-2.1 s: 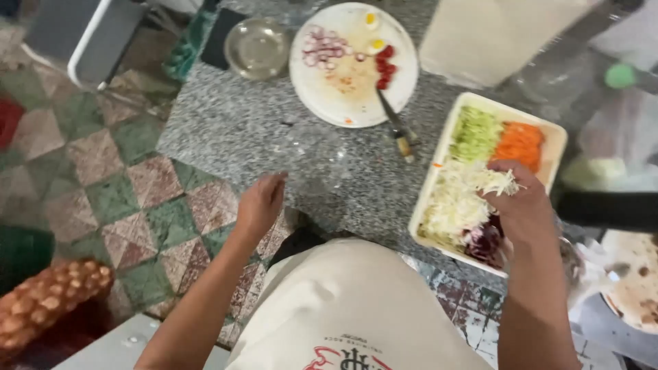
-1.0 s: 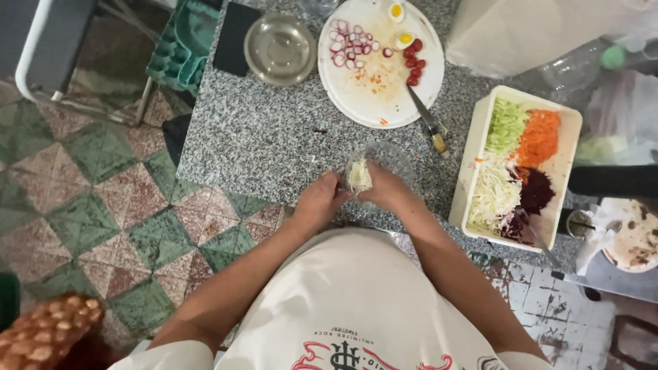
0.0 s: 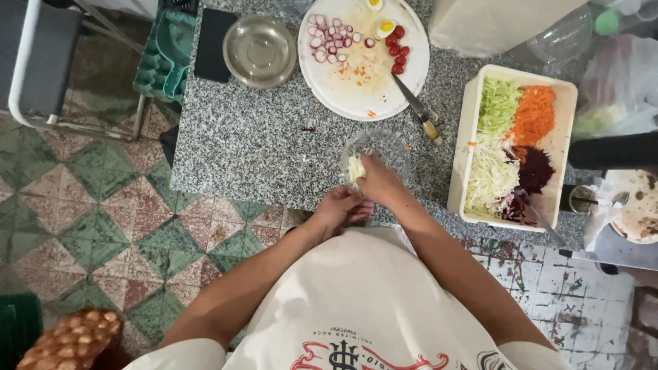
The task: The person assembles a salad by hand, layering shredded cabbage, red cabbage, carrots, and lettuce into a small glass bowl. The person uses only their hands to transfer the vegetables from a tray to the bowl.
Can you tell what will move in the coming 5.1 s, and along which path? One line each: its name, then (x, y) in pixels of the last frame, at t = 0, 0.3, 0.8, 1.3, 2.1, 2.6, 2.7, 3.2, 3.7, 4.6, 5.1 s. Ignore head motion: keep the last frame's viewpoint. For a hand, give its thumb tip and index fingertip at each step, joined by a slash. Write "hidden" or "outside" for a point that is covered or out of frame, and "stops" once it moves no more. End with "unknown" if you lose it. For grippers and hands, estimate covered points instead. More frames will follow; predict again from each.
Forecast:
handful of shredded white cabbage: (356, 170) (367, 173) (382, 178) (382, 178) hidden hidden hidden hidden hidden hidden hidden
handful of shredded white cabbage: hidden hidden hidden (548, 178) (377, 177) (387, 170) (384, 165) (384, 168) (391, 175) (388, 171) (394, 184)
left hand: (365, 196)/(360, 198) (366, 199)/(364, 199) (358, 205)/(359, 204) (345, 200)/(345, 196) (372, 199)/(381, 154) (379, 195)/(384, 163) (376, 191)/(381, 169) (372, 190)/(374, 176) (379, 214)/(383, 163) (378, 203)/(381, 165) (378, 205)/(407, 175)
right hand: (353, 180)/(358, 156) (374, 185)/(371, 156) (474, 202)/(488, 171) (540, 185)/(545, 168) (376, 193)/(376, 158) (389, 205)/(382, 188) (390, 203)/(379, 186) (392, 203)/(384, 192) (398, 201)/(400, 188) (406, 201)/(392, 185) (450, 233)/(453, 213)

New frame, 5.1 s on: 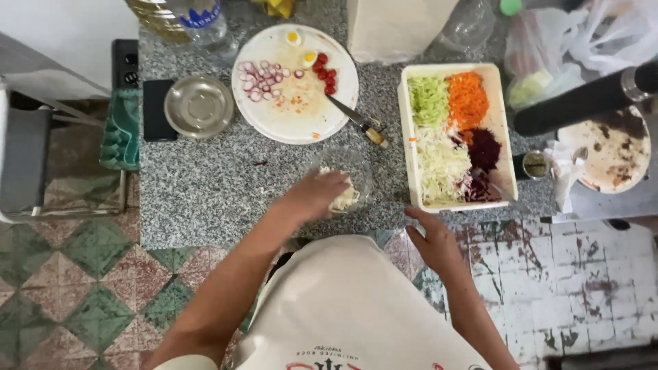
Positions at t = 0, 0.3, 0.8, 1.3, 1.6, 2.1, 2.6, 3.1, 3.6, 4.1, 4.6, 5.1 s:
metal spoon: (497, 188) (497, 188) (497, 188) (497, 188) (497, 188) (497, 188) (497, 188) (497, 188) (497, 188) (497, 188) (509, 189) (526, 180)
handful of shredded white cabbage: hidden hidden hidden (442, 174) (346, 183) (329, 190) (332, 187) (333, 192) (327, 192) hidden hidden hidden
left hand: (333, 218)/(352, 183) (321, 213)/(333, 210) (335, 206)/(340, 207) (296, 194)/(302, 184) (307, 192)/(313, 175) (315, 200)/(313, 190) (322, 218)/(323, 203) (321, 214)/(317, 211) (312, 203)/(304, 191) (279, 202)/(277, 191) (340, 187)/(348, 174) (444, 212)/(445, 206)
right hand: (409, 227)/(406, 207) (408, 246)/(408, 228) (430, 189)/(427, 169) (438, 178)/(437, 167) (343, 188)/(341, 176) (341, 205)/(339, 203) (340, 214)/(336, 206) (343, 216)/(346, 210) (330, 199)/(344, 181) (381, 211)/(388, 186) (509, 199)/(522, 194) (538, 188)/(533, 180)

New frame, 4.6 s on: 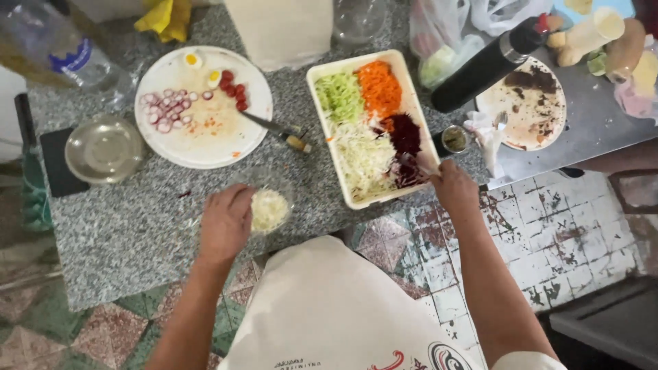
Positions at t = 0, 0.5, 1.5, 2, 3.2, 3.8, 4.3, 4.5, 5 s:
white rectangular tray of shredded vegetables: (374, 127) (374, 127) (364, 122) (365, 121) (359, 117) stops
metal spoon: (428, 170) (434, 159) (409, 163) (416, 144) (405, 158) (395, 166) (389, 174) (384, 173) (390, 158)
left hand: (251, 205)/(254, 190) (367, 206)/(365, 200) (339, 194)/(336, 192) (341, 193)/(337, 192) (322, 188)/(315, 185) (361, 182)/(360, 181) (365, 179)/(360, 187) (364, 181)/(362, 187) (354, 161)/(354, 165)
right hand: (430, 179)/(441, 172) (447, 165)/(441, 158) (427, 178)/(422, 178) (433, 151)/(423, 148) (424, 163)/(408, 162) (403, 168)/(397, 169) (397, 174)/(391, 176) (394, 174)/(388, 176) (404, 157)/(394, 159)

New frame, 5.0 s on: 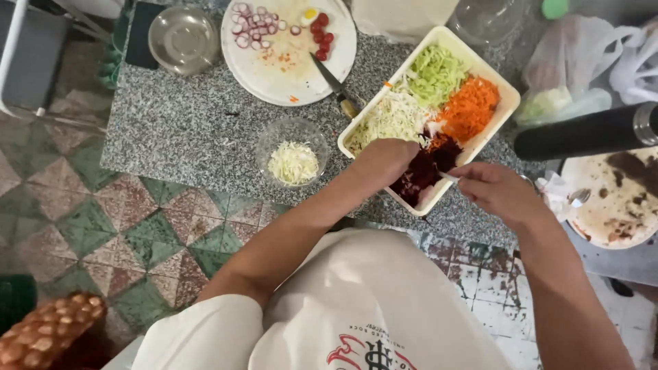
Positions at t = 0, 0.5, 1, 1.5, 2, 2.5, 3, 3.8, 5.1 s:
metal spoon: (445, 175) (322, 132) (304, 145) (310, 158) (306, 160) (306, 157) (306, 160) (426, 174) (446, 198)
scoop of shredded dark red vegetable: (424, 164) (316, 134) (308, 147) (311, 147) (311, 146) (309, 142) (312, 146) stops
left hand: (406, 160)/(404, 164) (295, 138)/(298, 129) (285, 143)/(288, 132) (286, 145)/(289, 136) (288, 144)/(291, 149) (266, 128)/(277, 115) (270, 132)/(273, 110) (383, 180)/(385, 175) (425, 186)/(411, 183)
right hand: (460, 181)/(448, 178) (337, 133)/(329, 128) (327, 168)/(309, 153) (336, 181)/(321, 171) (325, 180)/(317, 173) (324, 180)/(314, 175) (319, 181)/(313, 172) (427, 195)/(426, 196) (462, 206)/(459, 200)

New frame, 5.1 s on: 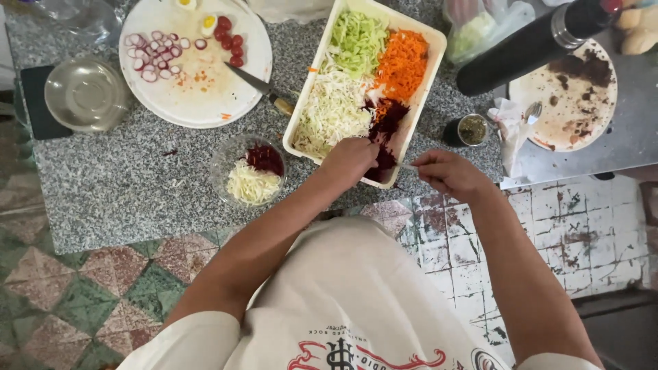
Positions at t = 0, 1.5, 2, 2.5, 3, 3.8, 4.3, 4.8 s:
small clear glass bowl: (249, 171) (249, 171) (249, 171) (243, 176) (245, 170) (240, 160) stops
metal spoon: (405, 166) (267, 167) (274, 171) (373, 150) (380, 154) (382, 157) (375, 145) (386, 161)
scoop of shredded dark red vegetable: (383, 160) (254, 166) (262, 162) (262, 174) (264, 168) hidden hidden hidden
left hand: (381, 162)/(367, 163) (248, 169)/(247, 168) (250, 167)/(246, 159) (282, 201)/(251, 159) (277, 195)/(263, 167) (279, 185)/(261, 151) (308, 173)/(307, 160) (339, 171)/(335, 166)
right hand: (422, 169)/(417, 165) (291, 181)/(284, 173) (298, 187)/(293, 178) (389, 178)/(387, 169) (395, 179)/(391, 172) (396, 164)/(398, 166) (397, 144)/(390, 147) (398, 158)/(396, 157)

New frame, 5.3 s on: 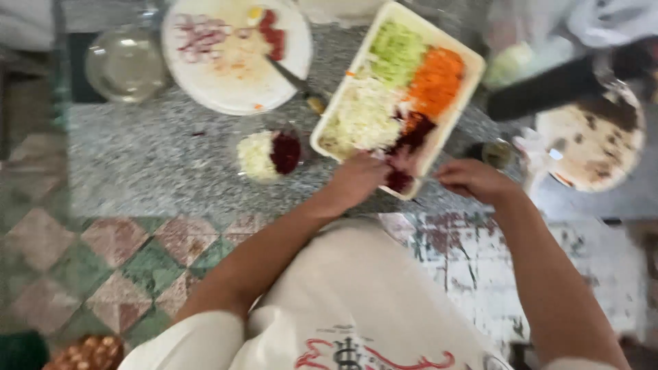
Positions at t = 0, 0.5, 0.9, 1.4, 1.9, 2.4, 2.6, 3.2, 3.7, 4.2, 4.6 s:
metal spoon: (423, 179) (375, 160) (294, 144) (283, 152) (284, 154) (402, 176) (400, 166) (406, 164) (439, 123) (435, 144) (444, 123)
scoop of shredded dark red vegetable: (397, 179) (348, 157) (271, 152) (267, 150) (272, 146) hidden hidden hidden hidden hidden hidden
left hand: (389, 180)/(390, 169) (303, 153)/(316, 144) (266, 186)/(254, 148) (267, 179)/(249, 150) (261, 175)/(252, 151) (276, 168)/(279, 153) (317, 168)/(323, 154) (344, 169)/(348, 162) (341, 172)/(348, 164) (338, 171)/(343, 165) (341, 171)/(342, 165)
right hand: (440, 179)/(436, 179) (397, 158)/(386, 161) (306, 152)/(305, 148) (311, 187)/(297, 163) (318, 186)/(297, 167) (413, 195)/(414, 174) (405, 186)/(406, 177) (408, 194)/(407, 180) (449, 154)/(447, 137) (439, 165)/(438, 156) (452, 147)/(454, 127)

